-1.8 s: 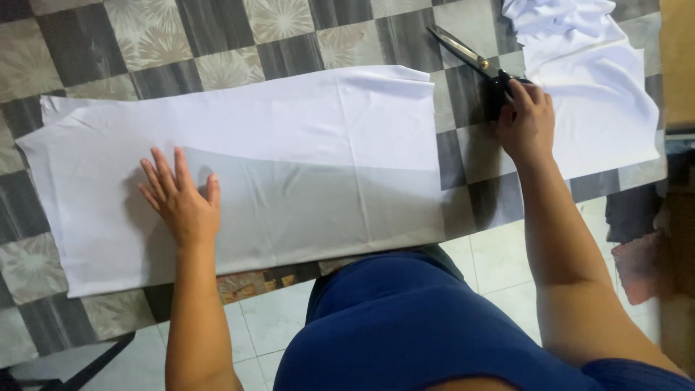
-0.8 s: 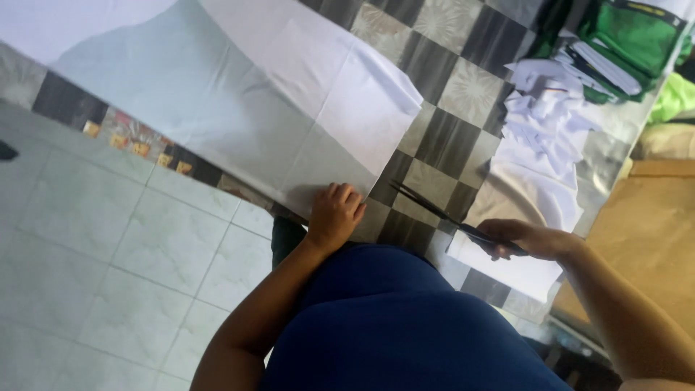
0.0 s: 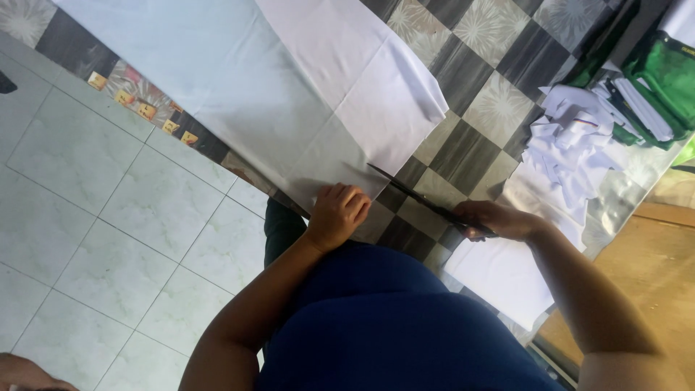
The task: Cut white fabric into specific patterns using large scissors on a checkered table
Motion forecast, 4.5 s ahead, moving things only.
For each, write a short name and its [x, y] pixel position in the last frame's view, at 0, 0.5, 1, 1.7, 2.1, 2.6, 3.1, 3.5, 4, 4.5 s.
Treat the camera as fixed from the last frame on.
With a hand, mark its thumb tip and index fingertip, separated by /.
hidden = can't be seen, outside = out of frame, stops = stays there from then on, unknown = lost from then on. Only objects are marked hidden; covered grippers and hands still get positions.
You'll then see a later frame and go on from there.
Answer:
large black-handled scissors: [427, 202] [425, 202] [425, 202] [412, 211] [410, 214] [402, 205] [393, 198] [387, 190] [380, 184] [366, 165]
right hand: [462, 231]/[460, 232] [462, 232]/[455, 233] [461, 232]/[459, 233] [443, 250]/[442, 254] [432, 256]/[433, 256] [420, 242]/[422, 245] [409, 237]/[412, 236] [402, 229]/[403, 227] [389, 218]/[391, 213] [374, 201]/[379, 202]

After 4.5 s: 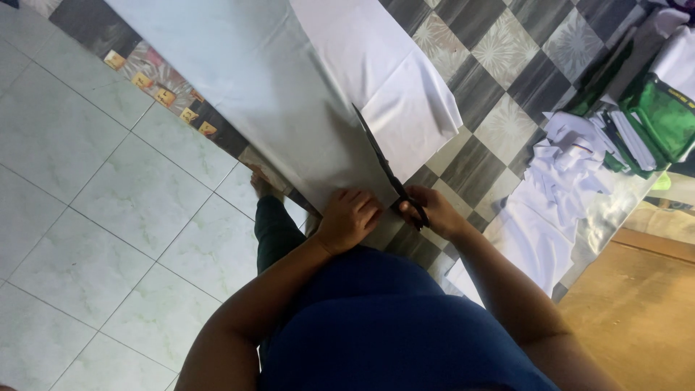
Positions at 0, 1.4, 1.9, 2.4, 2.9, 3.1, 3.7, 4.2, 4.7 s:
large black-handled scissors: [388, 168] [372, 144] [372, 142] [362, 125] [361, 122] [358, 117] [353, 113] [344, 99] [343, 94]
left hand: [379, 214]/[377, 208] [377, 213]/[376, 209] [375, 212]/[373, 205] [253, 149]/[248, 132] [169, 70]/[140, 30] [144, 42]/outside [119, 9]/outside [118, 9]/outside [115, 7]/outside
right hand: [394, 204]/[396, 206] [381, 178]/[385, 181] [381, 173]/[385, 176] [372, 161]/[377, 162] [371, 158]/[377, 162] [368, 155]/[375, 159] [362, 155]/[367, 155] [348, 136]/[356, 140] [346, 129]/[357, 133]

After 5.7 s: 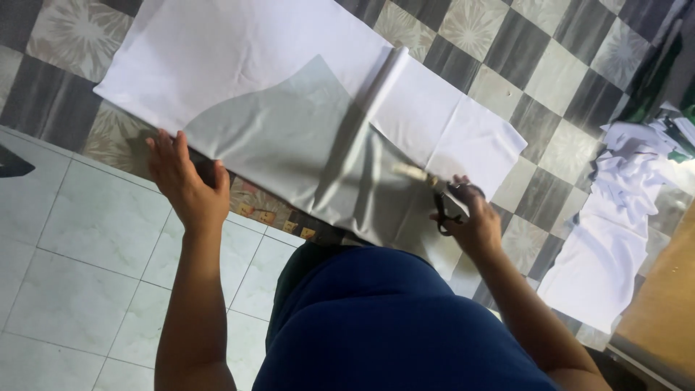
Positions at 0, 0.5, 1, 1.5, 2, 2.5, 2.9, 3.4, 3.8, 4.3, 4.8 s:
large black-handled scissors: [434, 182] [449, 192] [463, 157] [456, 171] [450, 161] [451, 173] [440, 165] [424, 160] [411, 159] stops
left hand: [219, 161]/[181, 132] [220, 158]/[182, 132] [261, 60]/[254, 28] [243, 46]/[227, 6] [387, 189]/[378, 185] [418, 216]/[408, 214] [424, 221]/[417, 218] stops
right hand: [437, 215]/[458, 189] [453, 228]/[474, 201] [463, 208]/[487, 172] [479, 219]/[477, 201] [475, 196]/[475, 192] [479, 203]/[479, 204] [469, 193]/[470, 197] [446, 189]/[448, 188] [432, 193]/[434, 192] stops

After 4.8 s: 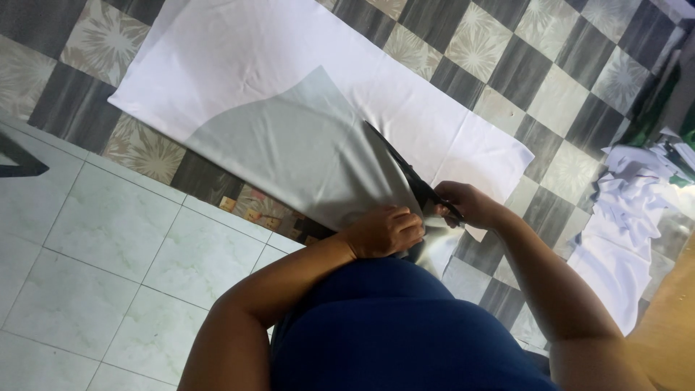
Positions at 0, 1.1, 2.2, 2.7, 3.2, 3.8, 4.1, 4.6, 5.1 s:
large black-handled scissors: [410, 174] [393, 157] [380, 141] [365, 122] [361, 123] [343, 98] [338, 89] [325, 71] [305, 42]
folded white fabric with grey pattern: [308, 125] [305, 124] [301, 124] [300, 123] [298, 123] [294, 122] [293, 122] [288, 121] [279, 116]
right hand: [432, 207]/[435, 207] [411, 191]/[415, 191] [396, 176]/[402, 176] [379, 157]/[386, 161] [379, 166]/[380, 161] [352, 136]/[361, 137] [344, 122]/[355, 127] [328, 105]/[340, 109] [305, 71]/[321, 80]

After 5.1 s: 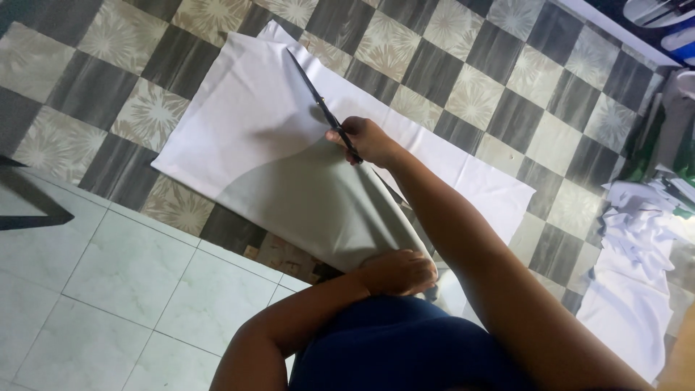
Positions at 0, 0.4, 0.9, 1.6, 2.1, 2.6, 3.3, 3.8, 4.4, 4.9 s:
large black-handled scissors: [325, 109] [310, 89] [299, 76] [317, 94] [330, 111] [314, 95] [455, 204] [489, 329] [454, 310] [441, 267]
folded white fabric with grey pattern: [304, 174] [296, 175] [293, 177] [295, 177] [294, 182] [293, 180] [295, 173] [284, 170] stops
left hand: [433, 289]/[430, 278] [433, 287]/[431, 279] [433, 286]/[430, 278] [434, 286]/[431, 277] [431, 285]/[429, 276] [432, 286]/[430, 278] [432, 285]/[430, 273] [419, 218]/[428, 212] [422, 209]/[430, 203] [419, 209]/[426, 204]
right hand: [325, 133]/[338, 138] [304, 104]/[320, 120] [290, 90]/[313, 106] [315, 113]/[339, 129] [335, 124]/[344, 144] [319, 110]/[330, 129] [463, 233]/[460, 231] [500, 362]/[489, 365] [447, 335]/[438, 339] [424, 284]/[419, 293]

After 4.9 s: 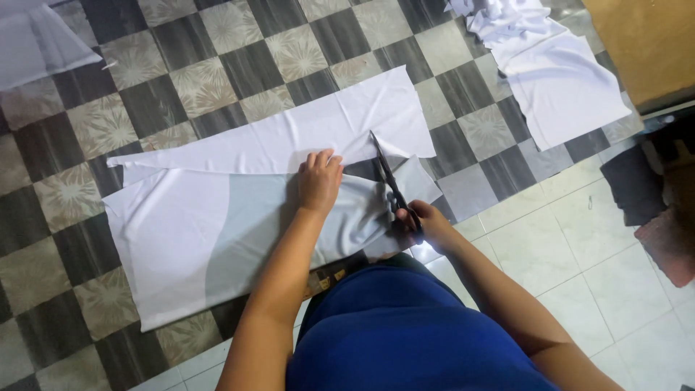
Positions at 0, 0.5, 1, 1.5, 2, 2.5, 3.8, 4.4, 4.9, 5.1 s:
large black-handled scissors: [394, 187] [385, 168] [384, 161] [373, 136] [389, 115] [426, 128] [398, 172] [376, 170] [365, 157] [367, 160]
long tapered white fabric strip: [309, 130] [305, 134] [302, 134] [297, 134] [284, 137] [311, 112] [299, 110] stops
left hand: [340, 168]/[340, 159] [339, 168]/[337, 158] [337, 166]/[337, 158] [337, 165]/[336, 156] [338, 165]/[336, 155] [393, 121]/[389, 95] [309, 130]/[309, 117] [348, 123]/[345, 119] [344, 134]/[338, 124] [343, 134]/[338, 125]
right hand: [394, 211]/[401, 218] [385, 185]/[390, 200] [386, 180]/[393, 191] [372, 156]/[383, 167] [380, 131]/[391, 139] [421, 161]/[426, 168] [398, 193]/[404, 207] [378, 185]/[381, 204] [366, 172]/[374, 185] [365, 181]/[375, 190]

